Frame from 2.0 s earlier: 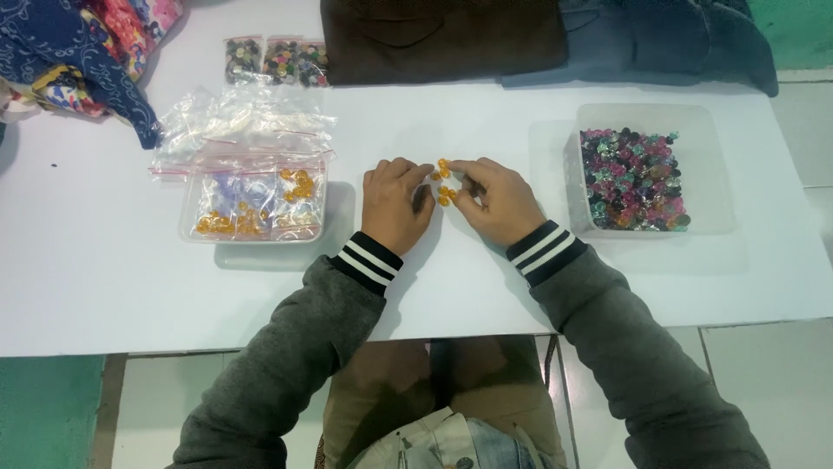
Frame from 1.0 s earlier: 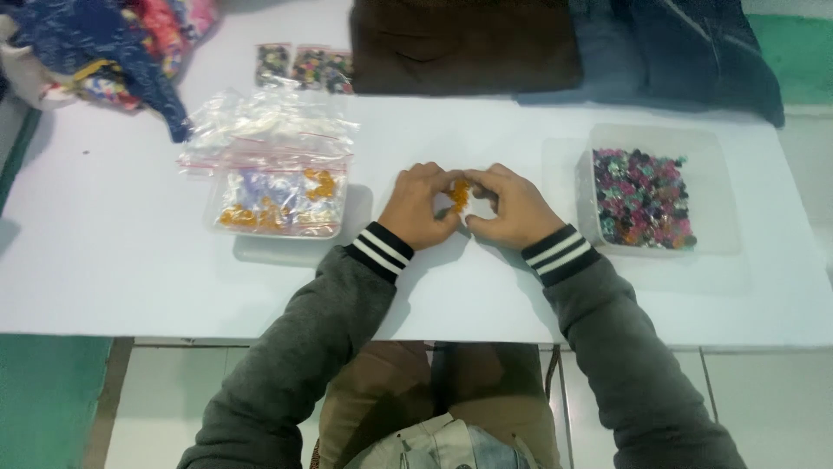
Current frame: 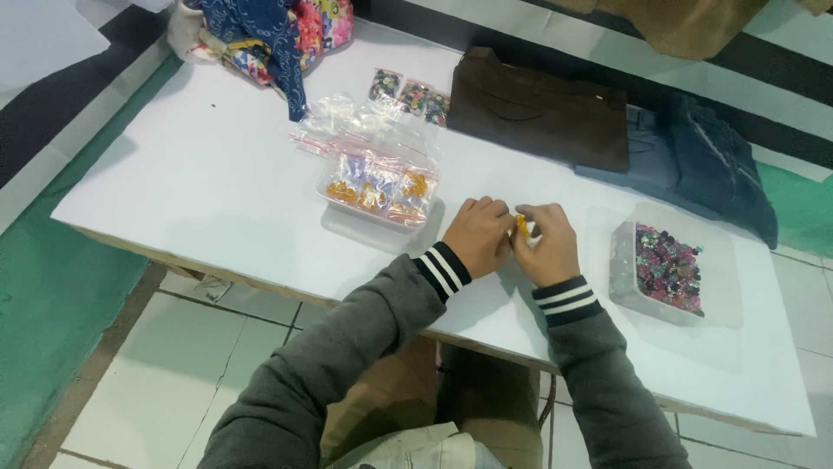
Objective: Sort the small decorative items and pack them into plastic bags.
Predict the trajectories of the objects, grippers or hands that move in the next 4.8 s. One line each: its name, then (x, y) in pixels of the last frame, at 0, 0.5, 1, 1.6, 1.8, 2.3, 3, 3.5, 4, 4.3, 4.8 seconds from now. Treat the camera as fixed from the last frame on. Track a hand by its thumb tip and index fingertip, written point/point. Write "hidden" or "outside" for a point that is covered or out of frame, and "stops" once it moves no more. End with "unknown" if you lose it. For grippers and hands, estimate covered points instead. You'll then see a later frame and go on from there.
small clear zip bag: hidden hidden hidden (481, 110) (528, 127) (561, 155) (552, 172) (555, 192) (550, 197) stops
left hand: (503, 238)/(508, 230) (388, 135)/(385, 121) (385, 140)/(387, 141) (477, 130)/(472, 125) (542, 154)/(530, 146) (533, 187)/(555, 154) (542, 188)/(544, 182) (555, 213)/(574, 168) (562, 220)/(576, 174) (560, 225)/(561, 179) (559, 224)/(562, 182)
right hand: (517, 229)/(516, 211) (434, 156)/(433, 141) (412, 162)/(409, 151) (496, 122)/(489, 116) (543, 153)/(533, 145) (557, 182)/(553, 182) (545, 205)/(559, 168) (571, 192)/(578, 170) (567, 189)/(567, 180) (552, 195)/(561, 185) (553, 191)/(565, 184)

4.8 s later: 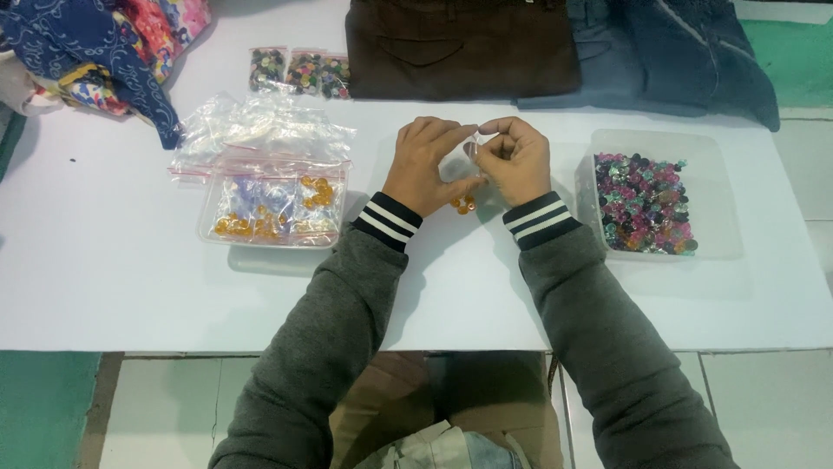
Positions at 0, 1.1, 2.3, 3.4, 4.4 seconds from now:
small clear zip bag: (462, 156) (447, 145) (447, 146) (442, 142) (430, 127)
bunch of orange buttons: (463, 203) (459, 197) (449, 196) stops
left hand: (485, 180)/(476, 132) (472, 154)/(452, 121) (476, 160)/(458, 120) (466, 148)/(446, 114) (456, 130)/(429, 104)
right hand: (466, 146)/(477, 133) (461, 210)/(473, 198) (465, 136)/(458, 122) (476, 171)/(473, 166) (460, 198)/(443, 195)

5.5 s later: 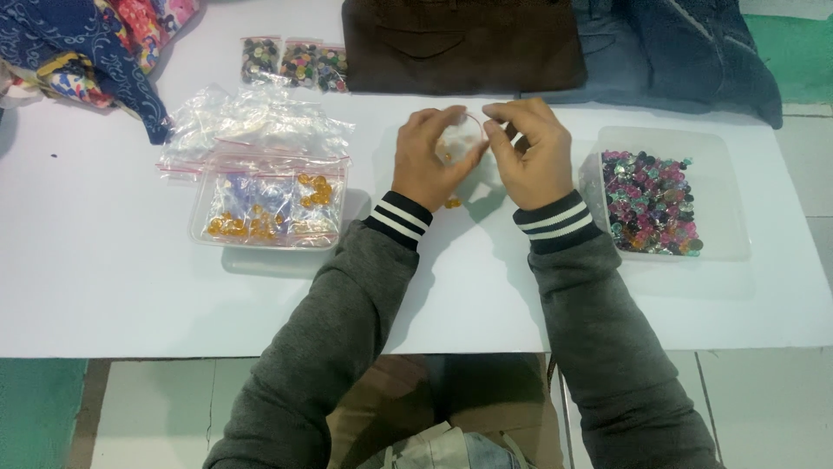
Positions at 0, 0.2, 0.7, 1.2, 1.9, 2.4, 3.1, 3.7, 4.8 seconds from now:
small clear zip bag: (457, 138) (434, 122) (442, 126) (475, 146) (486, 167) (472, 162) (466, 157) (453, 150) (253, 180)
bunch of orange buttons: (444, 155) (422, 139) (429, 146) (461, 165) (488, 189) (480, 183) (472, 182) (471, 154) (260, 166)
left hand: (483, 146)/(467, 114) (460, 123)/(432, 95) (467, 126)/(441, 98) (497, 157)/(481, 117) (480, 146)/(480, 136) (454, 154)/(452, 130) (462, 146)/(455, 126) (429, 167)/(423, 133) (278, 214)/(263, 199)
right hand: (491, 119)/(485, 110) (466, 168)/(464, 157) (458, 195)/(454, 191) (492, 128)/(489, 118) (490, 145)/(485, 138) (488, 150)/(483, 146) (473, 148)/(470, 142) (468, 159)/(475, 127) (277, 180)/(274, 175)

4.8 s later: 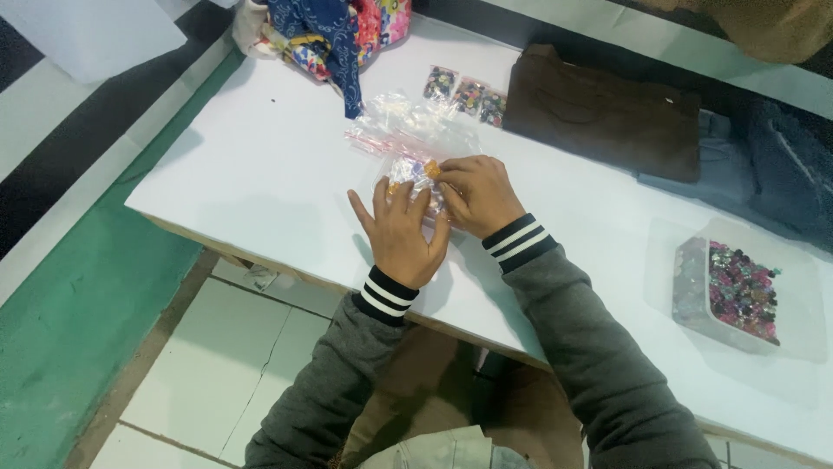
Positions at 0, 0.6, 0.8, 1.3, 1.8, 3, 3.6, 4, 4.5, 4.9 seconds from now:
small clear zip bag: (423, 179) (469, 179) stops
bunch of orange buttons: (433, 169) (473, 171) stops
left hand: (441, 211)/(429, 195) (553, 293)/(564, 263) (581, 287)/(574, 249) (675, 289)/(689, 283) (734, 294)/(717, 290) (757, 300)/(733, 294) (754, 284)/(750, 281) (754, 283)/(748, 283) (756, 282)/(754, 283) (755, 278)/(756, 280)
right hand: (443, 185)/(436, 180) (560, 235)/(563, 223) (586, 268)/(585, 244) (730, 305)/(723, 287) (768, 301)/(749, 338) (780, 312)/(754, 301) (802, 317)/(778, 301) (762, 318)/(746, 311) (801, 317)/(788, 302) (798, 291)/(793, 286)

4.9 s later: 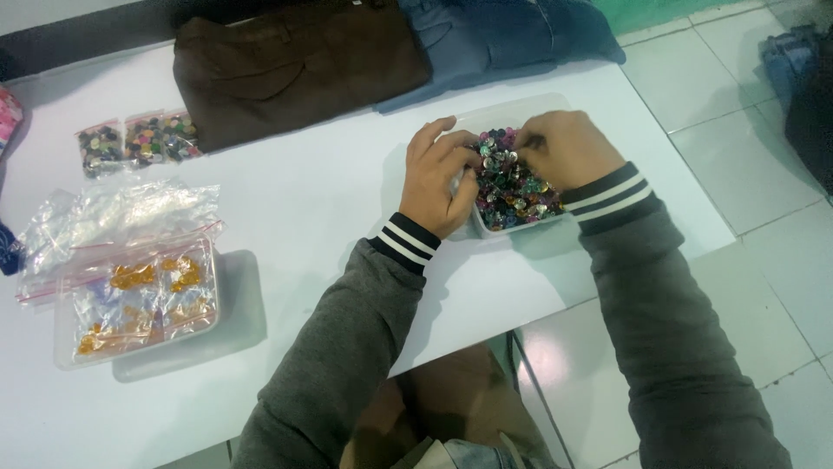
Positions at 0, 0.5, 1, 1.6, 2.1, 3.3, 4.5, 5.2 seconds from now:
single orange button: hidden (502, 148) (497, 157) (494, 160) (494, 154) (405, 155) (333, 176) (333, 176)
single orange button: hidden hidden hidden hidden hidden (417, 149) (350, 179) (352, 173)
left hand: (469, 173)/(475, 170) (498, 160)/(501, 137) (494, 163)/(497, 149) (492, 162)/(497, 149) (492, 160)/(497, 146) (406, 157)/(413, 143) (316, 194)/(327, 175) (379, 204)/(408, 194)
right hand: (521, 148)/(518, 144) (504, 150)/(500, 151) (515, 204)/(513, 194) (550, 194)/(548, 187) (533, 161)/(528, 149) (419, 154)/(413, 146) (355, 190)/(352, 169) (457, 225)/(455, 228)

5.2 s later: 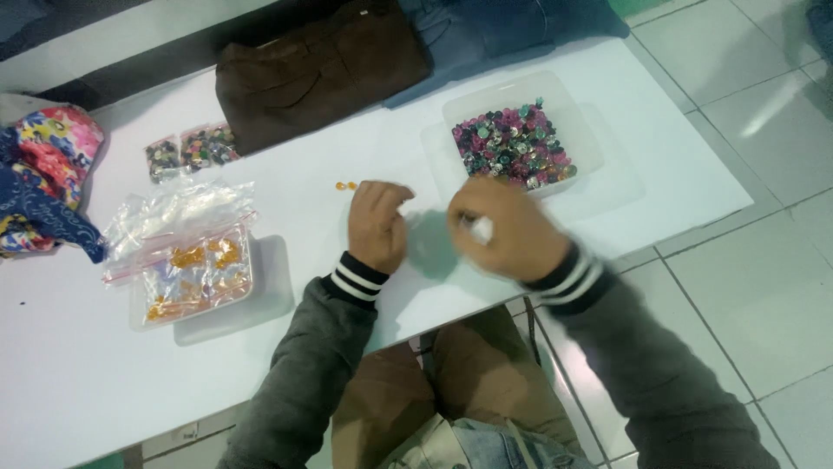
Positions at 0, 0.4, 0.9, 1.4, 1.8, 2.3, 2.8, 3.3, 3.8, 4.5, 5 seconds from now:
left hand: (388, 211)/(414, 200) (447, 205)/(477, 175) (446, 204)/(465, 180) (444, 202)/(462, 183) (443, 201)/(461, 184) (499, 150)/(509, 148) (488, 123)/(515, 115) (477, 123)/(505, 114) (504, 133)/(516, 121) (520, 125)/(523, 122) (523, 124)/(529, 117)
right hand: (454, 226)/(453, 229) (493, 182)/(513, 206) (525, 159)/(508, 172) (532, 140)/(515, 141) (506, 172)/(501, 170) (541, 142)/(535, 141) (523, 153)/(523, 141) (521, 151)/(514, 143) (532, 133)/(517, 97) (533, 140)/(521, 89) (551, 164)/(545, 152)

